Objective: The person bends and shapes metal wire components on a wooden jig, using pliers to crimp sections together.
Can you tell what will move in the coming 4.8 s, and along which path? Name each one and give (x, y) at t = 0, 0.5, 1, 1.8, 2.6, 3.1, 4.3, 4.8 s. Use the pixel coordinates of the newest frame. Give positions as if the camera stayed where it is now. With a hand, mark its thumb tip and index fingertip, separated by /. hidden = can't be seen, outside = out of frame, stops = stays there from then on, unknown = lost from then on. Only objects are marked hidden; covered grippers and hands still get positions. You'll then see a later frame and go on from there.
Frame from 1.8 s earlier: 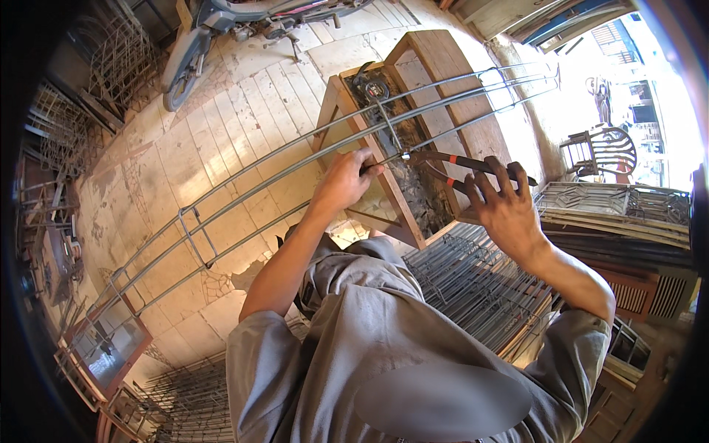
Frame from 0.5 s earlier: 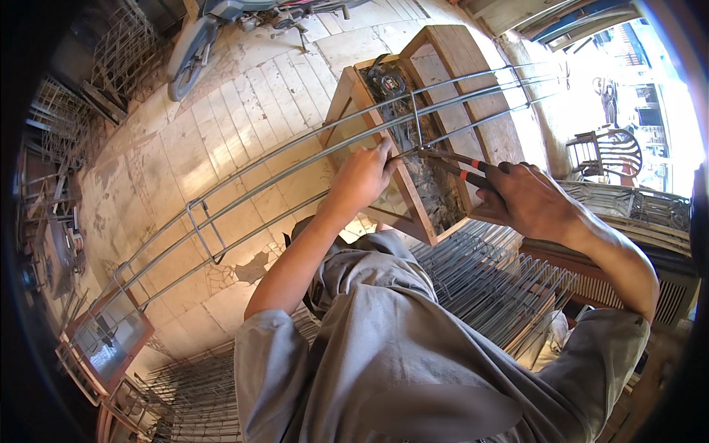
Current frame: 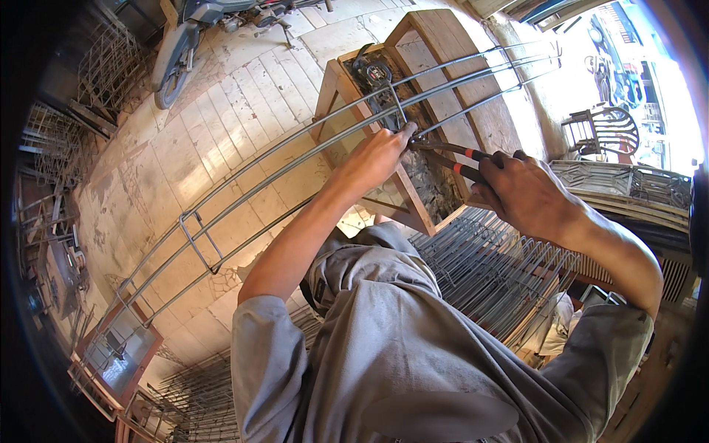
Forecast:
left hand: (397, 154)/(408, 127) (397, 156)/(408, 128) (420, 167)/(429, 117) (402, 159)/(407, 91) (390, 159)/(395, 87) (389, 156)/(395, 86) (388, 149)/(391, 86) unknown
right hand: (481, 188)/(487, 172) (480, 178)/(497, 183) (480, 158)/(502, 189) (515, 185)/(497, 151) (501, 192)/(508, 147) (501, 157)/(517, 172) (506, 167)/(505, 152) (512, 180)/(504, 143)

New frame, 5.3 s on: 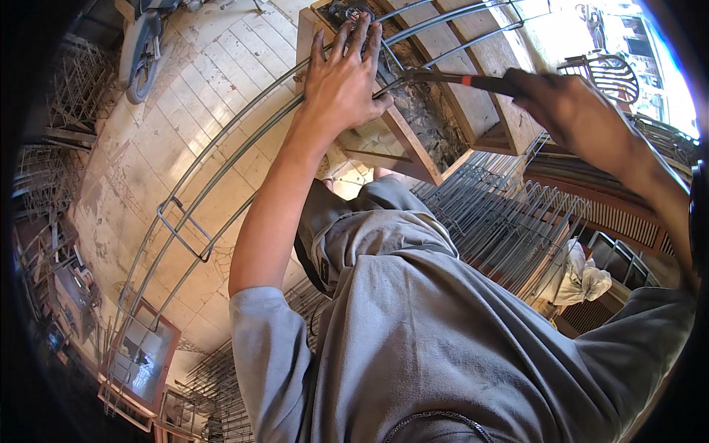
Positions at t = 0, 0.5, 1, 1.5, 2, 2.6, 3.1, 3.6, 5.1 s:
black pincer pliers with orange bands: (468, 81) (478, 150) (419, 108) (427, 106) (433, 103) stops
long steel rebar cage: (382, 50) (386, 50) (372, 51) (367, 55) (356, 62) (359, 61) (370, 57) (325, 74) (318, 74)
left hand: (384, 91)/(377, 21) (385, 97)/(380, 26) (393, 93)/(377, 89) (388, 76)/(365, 93) (376, 68)/(362, 103) (378, 75)/(361, 97) (393, 99)/(366, 70) (381, 56)/(358, 26) (339, 49)/(333, 28)
right hand: (529, 104)/(509, 73) (507, 162)/(495, 166) (425, 147)/(434, 134) (418, 137)/(427, 123) (372, 83)/(358, 91) (378, 90)/(369, 106) (579, 60)/(566, 61) outside outside

